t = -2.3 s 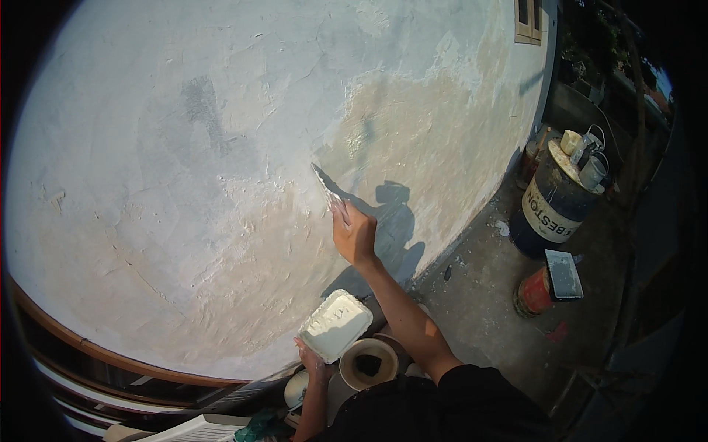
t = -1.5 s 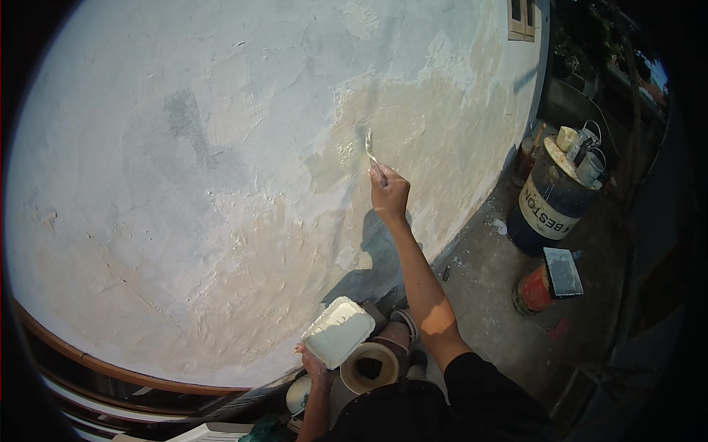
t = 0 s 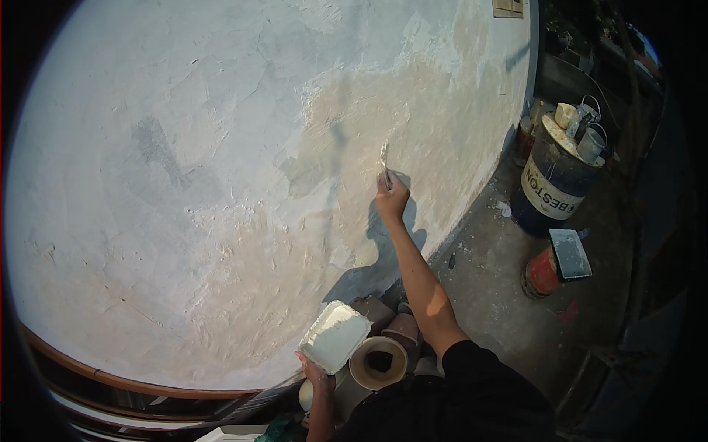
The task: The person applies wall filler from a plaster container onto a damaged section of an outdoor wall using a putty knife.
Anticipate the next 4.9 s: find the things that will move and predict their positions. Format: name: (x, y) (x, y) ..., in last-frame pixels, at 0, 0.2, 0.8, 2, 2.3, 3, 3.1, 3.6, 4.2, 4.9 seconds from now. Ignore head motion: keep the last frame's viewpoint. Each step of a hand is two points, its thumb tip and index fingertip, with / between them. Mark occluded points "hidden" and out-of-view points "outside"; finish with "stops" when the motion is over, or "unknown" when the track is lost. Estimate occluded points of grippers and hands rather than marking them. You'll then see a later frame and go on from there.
red putty knife: (385, 161) (364, 177) (381, 167) (370, 161) (333, 193) (385, 170) (383, 173) (341, 187) (378, 174) (361, 204)
right hand: (383, 177)/(384, 172) (362, 194)/(365, 182) (384, 185)/(384, 179) (365, 181)/(366, 169) (332, 217)/(331, 204) (388, 183)/(388, 178) (384, 186)/(383, 181) (339, 208)/(342, 197) (380, 191)/(380, 183) (366, 218)/(367, 212)

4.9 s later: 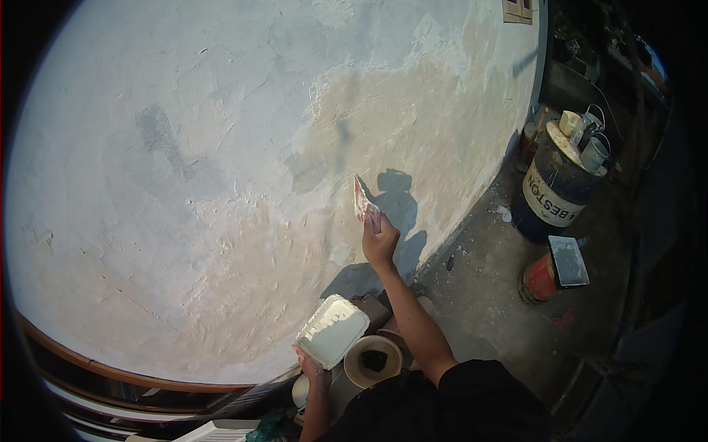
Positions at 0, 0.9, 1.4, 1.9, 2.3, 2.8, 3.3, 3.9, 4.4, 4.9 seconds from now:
red putty knife: (364, 203) (359, 204) (399, 147) (314, 213) (413, 160) (395, 165) (375, 176) (324, 213) (380, 266) (398, 250)
white rectangular plaster container: (332, 331) (333, 332) (334, 333) (333, 328) (334, 329) (336, 327) (332, 330) (326, 338) (316, 358) (312, 356)
left hand: (292, 347)/(308, 335) (294, 348)/(307, 338) (293, 349)/(307, 339) (293, 343)/(308, 332) (295, 343)/(310, 333) (296, 342)/(311, 331) (293, 343)/(309, 332) (287, 351)/(302, 340) (278, 368)/(294, 356) (276, 363)/(294, 354)
right hand: (368, 217)/(370, 212) (364, 221)/(365, 215) (398, 164)/(399, 155) (323, 239)/(322, 224) (412, 170)/(413, 165) (396, 174)/(395, 169) (378, 191)/(379, 185) (332, 234)/(330, 220) (379, 276)/(379, 271) (398, 252)/(399, 250)

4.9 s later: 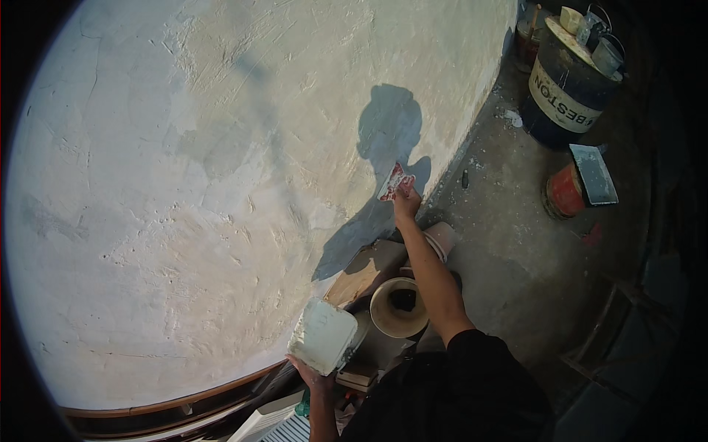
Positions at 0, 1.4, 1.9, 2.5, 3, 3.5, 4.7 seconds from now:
red putty knife: (396, 185) (349, 184) (390, 129) (334, 211) (381, 222) (364, 218) (365, 225)
white rectangular plaster container: (323, 336) (330, 318) (335, 324) (333, 332) (322, 348) (317, 347) (311, 351)
left hand: (286, 355)/(305, 338) (293, 341)/(310, 320) (299, 351)/(312, 329) (298, 357)/(311, 336) (288, 372)/(301, 349) (282, 368)/(294, 347) (280, 372)/(294, 352)
right hand: (397, 188)/(397, 184) (358, 197)/(356, 193) (394, 142)/(393, 137) (352, 224)/(343, 213) (383, 227)/(384, 221) (365, 222)/(364, 215) (368, 228)/(370, 221)

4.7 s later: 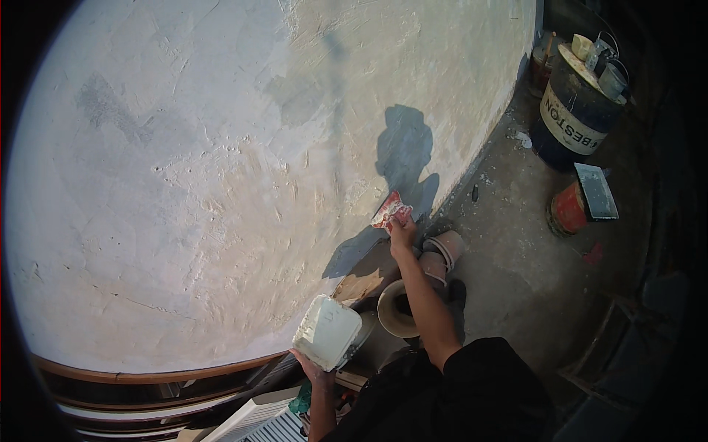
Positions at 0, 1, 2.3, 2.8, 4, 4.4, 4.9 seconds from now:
red putty knife: (391, 213) (325, 187) (307, 182) (385, 215) (384, 220) (359, 203) (347, 214)
right hand: (393, 216)/(395, 210) (318, 201)/(316, 187) (301, 199)/(298, 188) (384, 222)/(383, 218) (380, 227)/(379, 221) (348, 213)/(346, 208) (352, 228)/(350, 230)

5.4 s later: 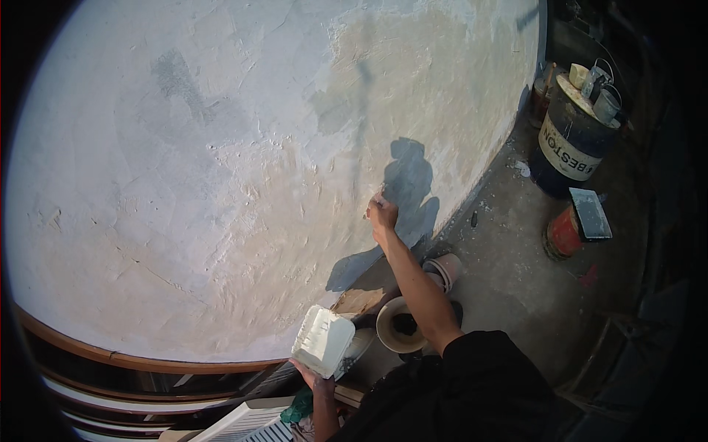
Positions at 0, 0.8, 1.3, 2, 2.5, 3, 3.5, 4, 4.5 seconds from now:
red putty knife: (376, 200) (431, 268) (422, 328) (423, 362) (419, 354) (385, 349) (378, 348) (373, 350) (363, 351)
white rectangular plaster container: (340, 335) (365, 328) (413, 329) (425, 346) (406, 343) (383, 334) (388, 335) (383, 336) (376, 338)
right hand: (370, 202)/(368, 204) (446, 274)/(441, 263) (437, 328)/(432, 325) (445, 362)/(440, 358) (423, 347)/(424, 339) (388, 341)/(387, 339) (383, 341)/(380, 337) (380, 346)/(376, 339) (371, 349)/(368, 340)

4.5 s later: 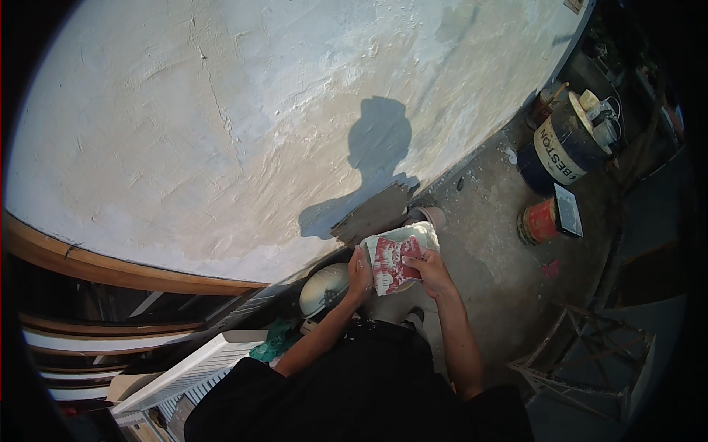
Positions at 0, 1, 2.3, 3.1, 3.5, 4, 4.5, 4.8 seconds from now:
red putty knife: (395, 263) (325, 193) (339, 182) (351, 188) (339, 181) (365, 195) (355, 188) (349, 189)
white rectangular plaster container: (400, 254) (284, 279) (281, 276) (281, 278) stops
left hand: (357, 247)/(374, 247) (245, 287)/(261, 276) (240, 283)/(261, 269) (242, 286)/(260, 273) (240, 286)/(260, 272) (241, 293)/(257, 276) stops
right hand: (406, 261)/(401, 252) (322, 197)/(325, 197) (331, 183)/(331, 182) (348, 186)/(347, 181) (332, 181)/(333, 182) (361, 198)/(363, 195) (353, 192)/(352, 187) (346, 188)/(344, 182)

